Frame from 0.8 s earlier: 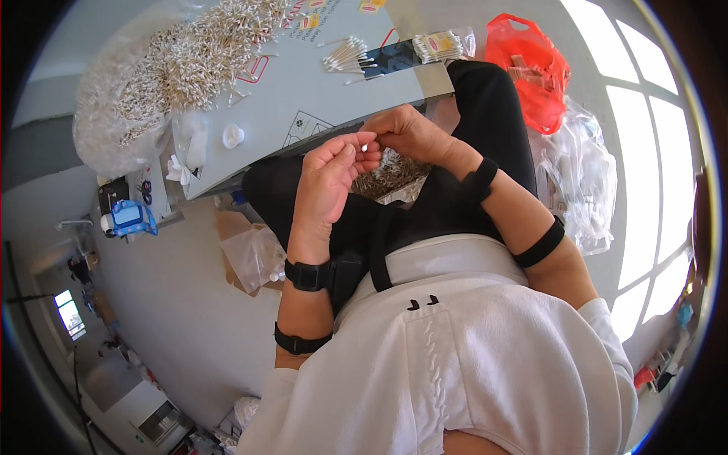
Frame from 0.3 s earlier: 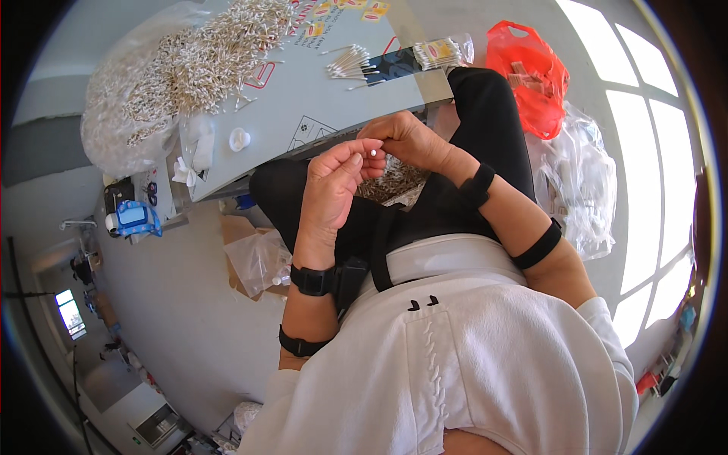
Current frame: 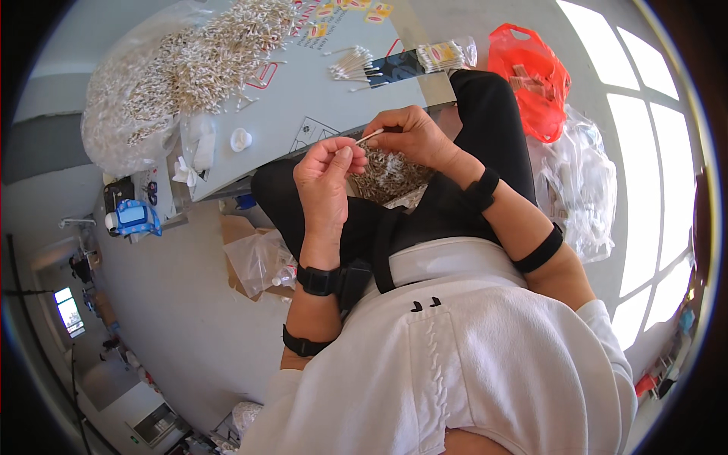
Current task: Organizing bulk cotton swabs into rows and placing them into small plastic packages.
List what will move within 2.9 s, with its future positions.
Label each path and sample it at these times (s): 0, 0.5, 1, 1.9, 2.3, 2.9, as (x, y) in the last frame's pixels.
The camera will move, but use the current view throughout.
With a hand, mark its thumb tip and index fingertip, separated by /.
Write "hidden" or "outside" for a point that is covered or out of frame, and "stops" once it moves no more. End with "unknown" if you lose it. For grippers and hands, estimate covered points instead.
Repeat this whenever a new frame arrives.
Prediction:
wooden cotton swab: (369, 136) (361, 134) (367, 123) (371, 122) (373, 130) (376, 134)
left hand: (350, 150)/(353, 141) (340, 146)/(341, 138) (358, 147)/(343, 128) (364, 134)/(370, 137) (371, 138)/(377, 145) (373, 142)/(377, 151)
right hand: (373, 143)/(366, 139) (372, 134)/(361, 127) (386, 118)/(376, 112) (377, 118)/(369, 111) (378, 113)/(370, 112) (378, 123)/(378, 123)

